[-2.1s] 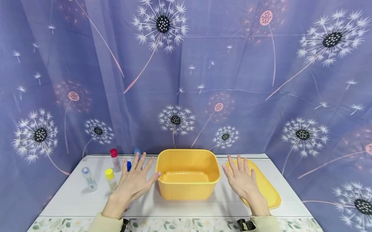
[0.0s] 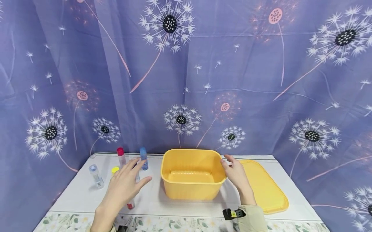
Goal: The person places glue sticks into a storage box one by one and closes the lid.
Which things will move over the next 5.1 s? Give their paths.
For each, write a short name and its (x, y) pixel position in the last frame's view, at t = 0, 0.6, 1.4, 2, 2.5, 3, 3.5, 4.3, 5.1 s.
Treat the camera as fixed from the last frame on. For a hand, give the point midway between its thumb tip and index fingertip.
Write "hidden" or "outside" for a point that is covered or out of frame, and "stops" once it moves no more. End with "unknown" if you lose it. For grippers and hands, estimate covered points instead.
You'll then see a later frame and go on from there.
red-capped glue stick: (130, 202) (130, 202) (128, 197) (129, 197) (129, 196) (131, 193) (133, 191) (135, 187) (150, 171)
left hand: (150, 169) (136, 175) (132, 190) (132, 190) (131, 190) (133, 187) (135, 185) (138, 181) (153, 164)

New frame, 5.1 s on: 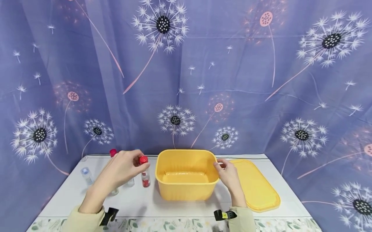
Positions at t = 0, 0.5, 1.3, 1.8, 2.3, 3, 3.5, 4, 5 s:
red-capped glue stick: (145, 172) (158, 160) (189, 161) (197, 164) (203, 169) stops
left hand: (148, 165) (163, 153) (192, 154) (201, 159) (206, 163) (207, 164) (208, 166) (210, 162) (182, 147)

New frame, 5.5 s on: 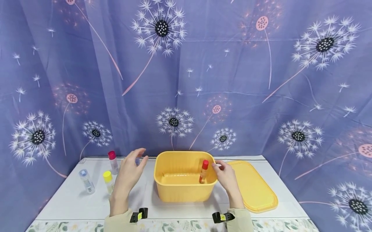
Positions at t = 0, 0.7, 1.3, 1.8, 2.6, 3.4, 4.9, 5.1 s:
dark-blue-capped glue stick: hidden hidden (126, 173) (127, 173) (131, 167) (138, 159) (180, 160) (182, 161)
left hand: (150, 153) (137, 158) (128, 164) (129, 166) (130, 160) (137, 154) (185, 154) (189, 154)

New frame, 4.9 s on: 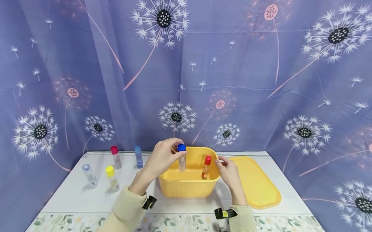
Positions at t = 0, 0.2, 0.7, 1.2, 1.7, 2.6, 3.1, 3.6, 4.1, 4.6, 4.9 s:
dark-blue-capped glue stick: (182, 157) (184, 158) (189, 159) (196, 165) (197, 165) (200, 166) stops
left hand: (187, 150) (192, 151) (197, 154) (200, 159) (201, 159) (202, 159) (202, 160) (204, 165) (205, 157) (192, 151) (179, 157)

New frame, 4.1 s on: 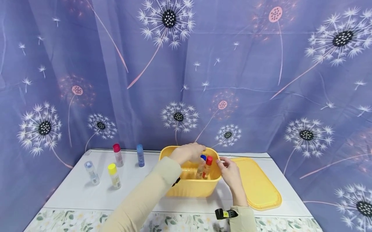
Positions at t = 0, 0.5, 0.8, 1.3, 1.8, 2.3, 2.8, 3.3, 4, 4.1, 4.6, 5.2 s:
left hand: (207, 157) (194, 151) (181, 157) (163, 162) (150, 163) (136, 160) (126, 162) (123, 162) (117, 168) stops

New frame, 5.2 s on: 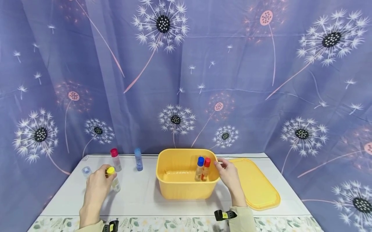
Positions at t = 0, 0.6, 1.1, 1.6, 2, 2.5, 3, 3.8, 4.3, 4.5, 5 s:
yellow-capped glue stick: (114, 179) (116, 175) (125, 172) (136, 170) (149, 161) (166, 158) (177, 161) (183, 163) (189, 166) stops
left hand: (114, 171) (118, 168) (126, 164) (138, 162) (152, 155) (171, 151) (183, 153) (189, 157) (193, 159) stops

